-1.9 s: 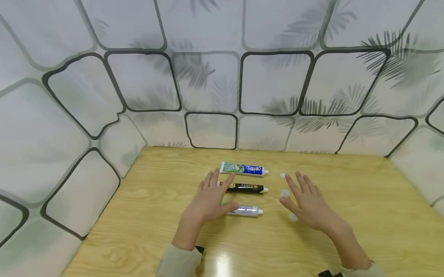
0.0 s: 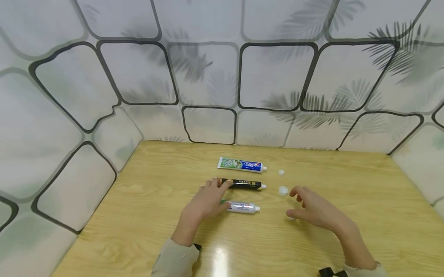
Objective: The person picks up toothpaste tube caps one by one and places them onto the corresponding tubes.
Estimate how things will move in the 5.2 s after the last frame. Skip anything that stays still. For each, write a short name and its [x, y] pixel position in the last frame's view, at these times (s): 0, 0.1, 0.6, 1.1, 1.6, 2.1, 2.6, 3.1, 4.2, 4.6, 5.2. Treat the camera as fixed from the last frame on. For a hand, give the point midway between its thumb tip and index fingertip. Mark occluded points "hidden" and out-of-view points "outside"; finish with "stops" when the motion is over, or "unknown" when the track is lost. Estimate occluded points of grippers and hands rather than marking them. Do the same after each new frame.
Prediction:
silver-white toothpaste tube: [238, 207] [238, 207] [238, 207] [238, 207] [240, 209] [241, 210] [244, 205] [243, 200] [243, 197] stops
white toothpaste cap: [291, 215] [291, 215] [291, 215] [291, 215] [293, 213] [293, 211] [293, 211] [293, 211] [292, 211] [292, 210] [290, 199]
left hand: [232, 193] [233, 194] [237, 201] [242, 204] [240, 207] [243, 209] [247, 206] [247, 201] [244, 201] [247, 201] [248, 201]
right hand: [286, 204] [287, 205] [288, 209] [292, 214] [292, 214] [292, 215] [291, 214] [291, 214] [288, 213] [289, 211] [287, 199]

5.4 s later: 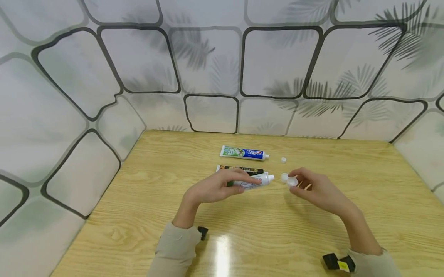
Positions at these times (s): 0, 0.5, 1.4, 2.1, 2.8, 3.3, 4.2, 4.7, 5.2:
white toothpaste cap: [292, 182] [292, 178] [295, 177] [289, 179] [288, 179] [287, 180] [285, 182] stops
right hand: [288, 183] [288, 181] [291, 180] [287, 180] [287, 181] [286, 181] [282, 184] stops

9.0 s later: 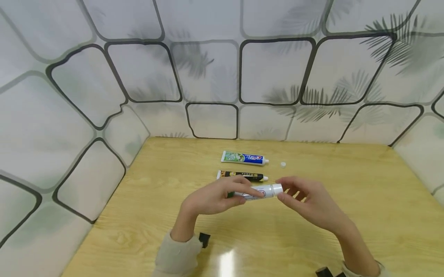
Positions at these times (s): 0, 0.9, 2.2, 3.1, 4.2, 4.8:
silver-white toothpaste tube: [249, 195] [255, 187] [258, 186] [257, 184] stops
white toothpaste cap: [277, 189] [284, 181] [287, 179] [285, 177] stops
left hand: [253, 199] [261, 191] [263, 190] stops
right hand: [277, 191] [285, 182] [288, 180] [285, 178] [284, 177] [283, 173]

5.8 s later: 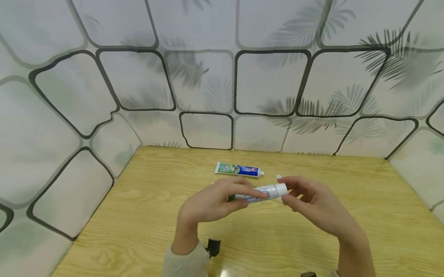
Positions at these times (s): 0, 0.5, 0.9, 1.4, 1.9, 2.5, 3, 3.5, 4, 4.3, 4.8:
white toothpaste cap: [282, 189] [282, 190] [281, 190] [281, 193] [281, 191] [282, 193] [281, 194] [281, 192] [283, 194] [283, 197] [287, 198]
right hand: [279, 189] [279, 187] [280, 187] [279, 194] [280, 192] [279, 191] [279, 195] [279, 189] [281, 194] [282, 197] [285, 198]

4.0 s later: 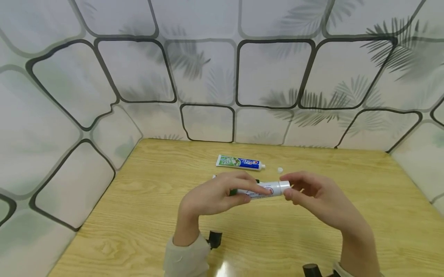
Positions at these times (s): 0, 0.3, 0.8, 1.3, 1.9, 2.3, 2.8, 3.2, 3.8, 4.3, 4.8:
silver-white toothpaste tube: [255, 192] [256, 194] [258, 195] [259, 193] [262, 189] [261, 182] stops
white toothpaste cap: [285, 187] [286, 190] [289, 191] [290, 187] [290, 185] [290, 178] stops
left hand: [261, 197] [260, 198] [263, 200] [263, 197] [267, 194] [267, 189] stops
right hand: [284, 187] [284, 190] [287, 191] [292, 182] [293, 182] [286, 171] stops

